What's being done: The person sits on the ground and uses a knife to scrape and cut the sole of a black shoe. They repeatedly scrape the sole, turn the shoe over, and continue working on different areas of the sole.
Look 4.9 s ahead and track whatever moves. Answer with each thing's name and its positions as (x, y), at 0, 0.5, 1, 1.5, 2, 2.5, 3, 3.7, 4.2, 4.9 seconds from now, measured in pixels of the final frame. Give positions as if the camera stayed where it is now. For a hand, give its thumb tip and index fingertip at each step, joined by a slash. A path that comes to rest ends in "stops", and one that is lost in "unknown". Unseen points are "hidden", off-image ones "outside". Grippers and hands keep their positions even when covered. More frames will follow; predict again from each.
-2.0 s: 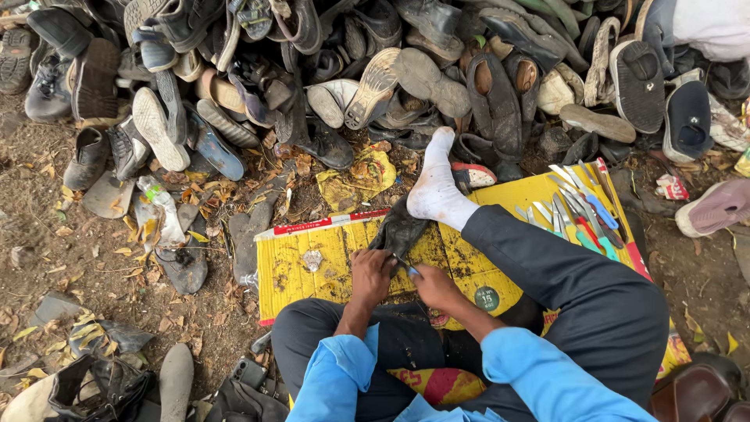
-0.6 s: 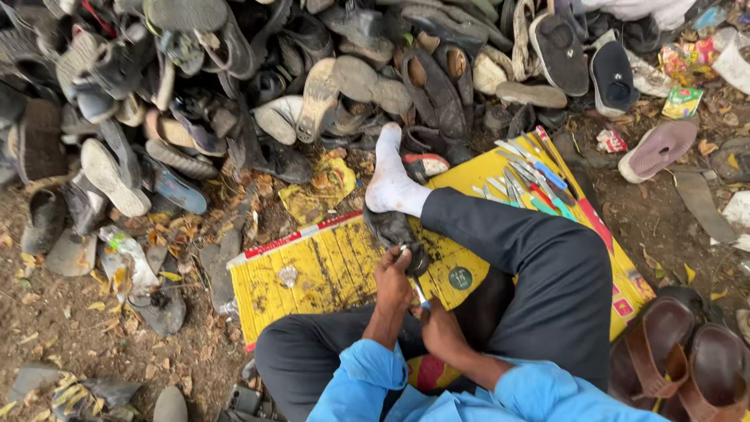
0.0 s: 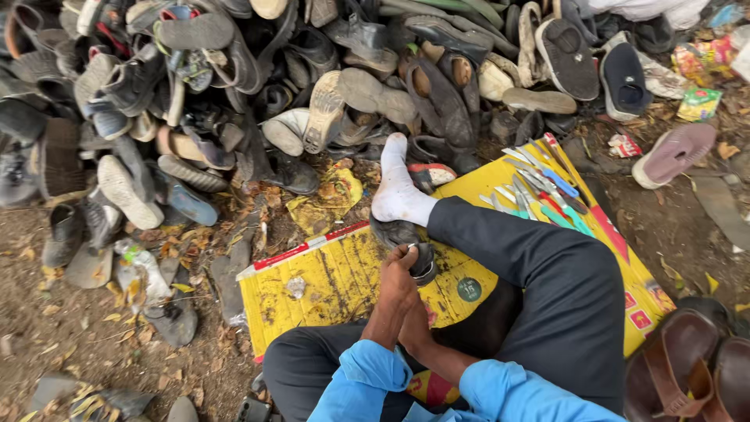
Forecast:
blue-handled knife: (419, 293) (418, 294) (417, 278) (410, 276) (397, 300) (395, 300) (397, 296) (399, 266) (399, 279) (390, 323)
black shoe: (404, 244) (401, 244) (355, 296) (351, 286) (354, 285) (353, 288) (358, 281) (368, 265) stops
left hand: (415, 246)/(418, 246) (405, 276)/(404, 274) (407, 269)/(403, 263) (392, 262)/(384, 259) (373, 258)/(374, 252) (377, 257)/(373, 252) (383, 266)/(373, 267) (388, 247)/(379, 261) (382, 246)/(376, 262) (349, 242)/(353, 249)
right hand: (391, 311)/(394, 299) (413, 302)/(411, 307) (418, 280)/(419, 288) (414, 290)/(414, 292) (399, 308)/(402, 311) (400, 308)/(396, 314) (398, 299)/(400, 301) (398, 269)/(402, 269) (398, 281)/(403, 289) (398, 336)/(401, 352)

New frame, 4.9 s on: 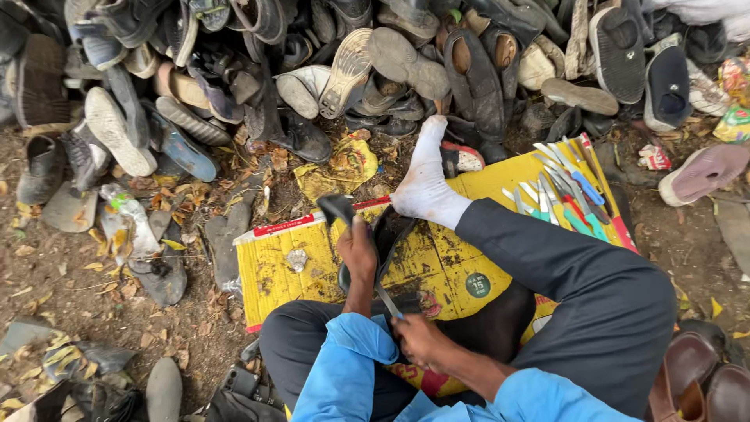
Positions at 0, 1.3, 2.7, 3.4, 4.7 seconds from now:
blue-handled knife: (390, 306) (417, 344) (398, 221) hidden hidden
black shoe: (373, 246) (418, 262) (407, 265) (405, 272) (405, 265)
left hand: (360, 220)/(362, 226) (413, 260)/(410, 281) (380, 234)/(370, 233) (373, 245)/(367, 246) (335, 286)/(337, 287)
right hand: (398, 321)/(399, 337) (412, 332)/(407, 349) (408, 228)/(407, 228) (412, 263)/(407, 250) (409, 303)/(402, 297)

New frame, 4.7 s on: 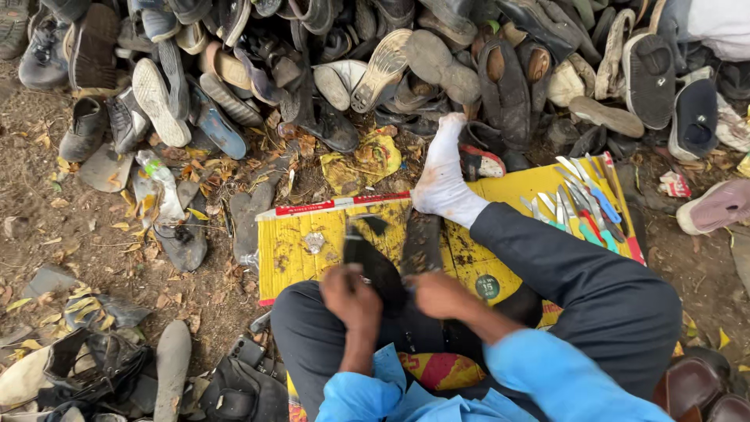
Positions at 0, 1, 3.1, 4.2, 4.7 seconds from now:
blue-handled knife: hidden (455, 259) (420, 260) (432, 246) (513, 257)
black shoe upper: (373, 267) (291, 267) hidden hidden hidden
worn blue sandal: (219, 130) (219, 130) (219, 130) (365, 226) (405, 230)
left hand: (352, 267)/(354, 267) (305, 239)/(295, 241) (186, 179)/(170, 164) (403, 268)/(386, 255) (393, 235)/(397, 214)
right hand: (420, 293)/(412, 287) (472, 274)/(464, 262) (427, 273)/(429, 258) (432, 266)/(438, 256) (502, 278)/(503, 267)

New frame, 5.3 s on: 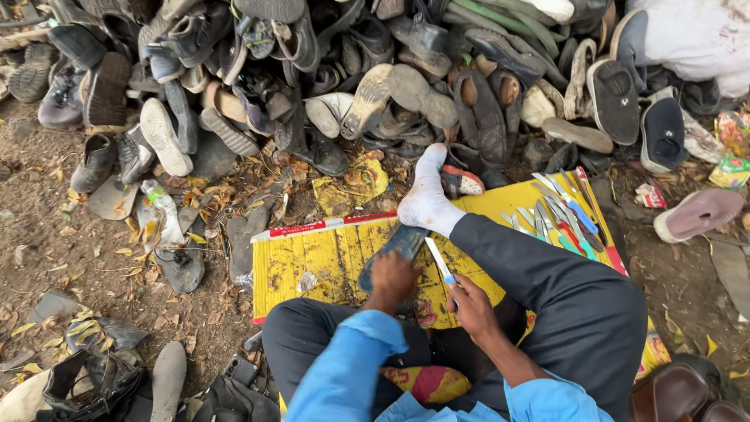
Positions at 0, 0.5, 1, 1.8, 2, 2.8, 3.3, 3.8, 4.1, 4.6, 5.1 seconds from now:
blue-handled knife: (442, 264) (414, 268) (418, 285) (393, 326) (402, 271) (373, 248) (364, 254) (445, 261) (425, 268) (459, 249) (420, 257)
worn blue sandal: (395, 252) (402, 249) (400, 251) (396, 258) (398, 256) (401, 251) (398, 253) (398, 263) (398, 263) (390, 278) hidden
left hand: (419, 269)/(404, 271) (400, 274)/(397, 269) (396, 274)/(394, 270) (358, 244)/(363, 244) (356, 237)/(356, 247) (354, 239)/(351, 249) (346, 244)/(345, 250) (159, 324)/(146, 339) (374, 281)/(348, 279) (355, 281)/(356, 288) (95, 225)/(84, 210)
right hand: (453, 287)/(448, 276) (420, 279)/(419, 278) (420, 292)/(420, 298) (407, 336)/(405, 335) (411, 287)/(405, 276) (384, 266)/(381, 259) (374, 268)/(374, 267) (442, 283)/(442, 269) (431, 291)/(432, 277) (456, 268)/(457, 254) (424, 272)/(426, 256)

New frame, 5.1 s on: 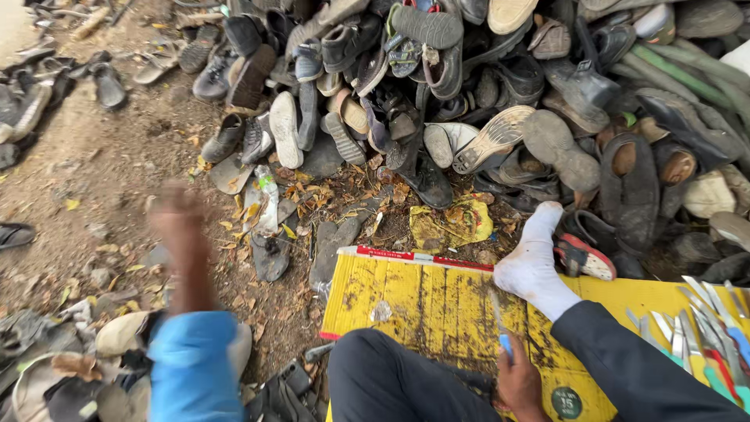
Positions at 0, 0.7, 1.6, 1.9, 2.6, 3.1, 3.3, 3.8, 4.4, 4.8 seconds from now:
blue-handled knife: (500, 328) (475, 373) (540, 335) (529, 354) (507, 347) (506, 340) (505, 340) (512, 354) (522, 372) (515, 365)
small grey ribbed-sole shoe: (345, 138) (330, 134) (456, 316) (471, 337) (529, 366) (517, 376) (521, 370) (512, 354) (567, 388) (485, 413)
olive-grey shoe upper: hidden hidden hidden hidden hidden hidden hidden (476, 342) (201, 360) hidden
left hand: (205, 209)/(200, 192) (348, 151)/(327, 149) (462, 317)/(460, 295) (461, 352)/(462, 303) (512, 385)/(496, 352) (500, 370)/(491, 374) (496, 364)/(484, 359) (469, 337)/(461, 336) (367, 326)/(367, 319) (446, 374)/(447, 363)
right hand: (501, 347)/(508, 329) (488, 379)/(491, 363) (532, 357)/(535, 344) (529, 372)/(535, 359) (526, 361)/(531, 342) (521, 356)/(515, 339) (516, 363)/(518, 342) (509, 385)/(501, 384) (554, 405)/(548, 392) (513, 412)/(502, 383)

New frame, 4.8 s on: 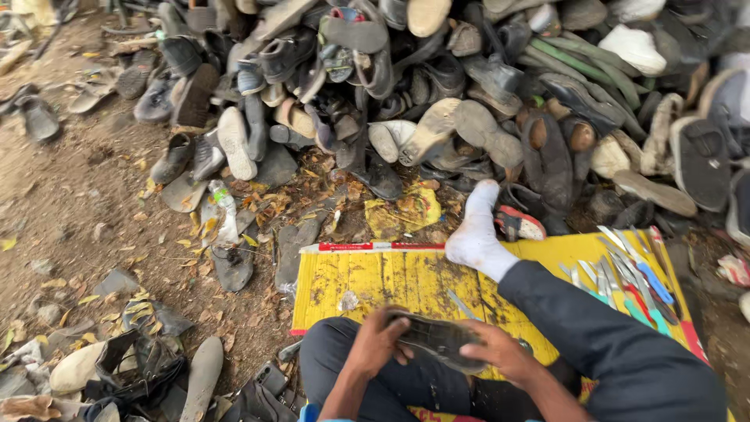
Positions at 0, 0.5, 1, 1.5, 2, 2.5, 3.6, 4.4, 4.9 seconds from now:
blue-handled knife: (464, 308) (472, 306) (465, 313) (475, 296) (477, 306) (461, 306) hidden (442, 322) (436, 333)
grey-purple slip-on shoe: (323, 129) (323, 129) (317, 123) (395, 255) (402, 266) (428, 274) (431, 271) stops
left hand: (404, 321)/(405, 315) (176, 166)/(168, 164) (324, 145)/(321, 150) (382, 282)/(370, 279) (409, 294)/(401, 282) (435, 302)/(433, 286) (430, 304)/(430, 302) (428, 293)/(426, 290) (427, 290)/(425, 287)
right hand: (466, 347)/(456, 327) (474, 329)/(477, 313) (471, 332)/(473, 317) (479, 306)/(481, 295) (482, 322)/(485, 304) (466, 330)/(472, 320) (447, 311)/(447, 304) (442, 330)/(443, 336) (436, 341)/(438, 343)

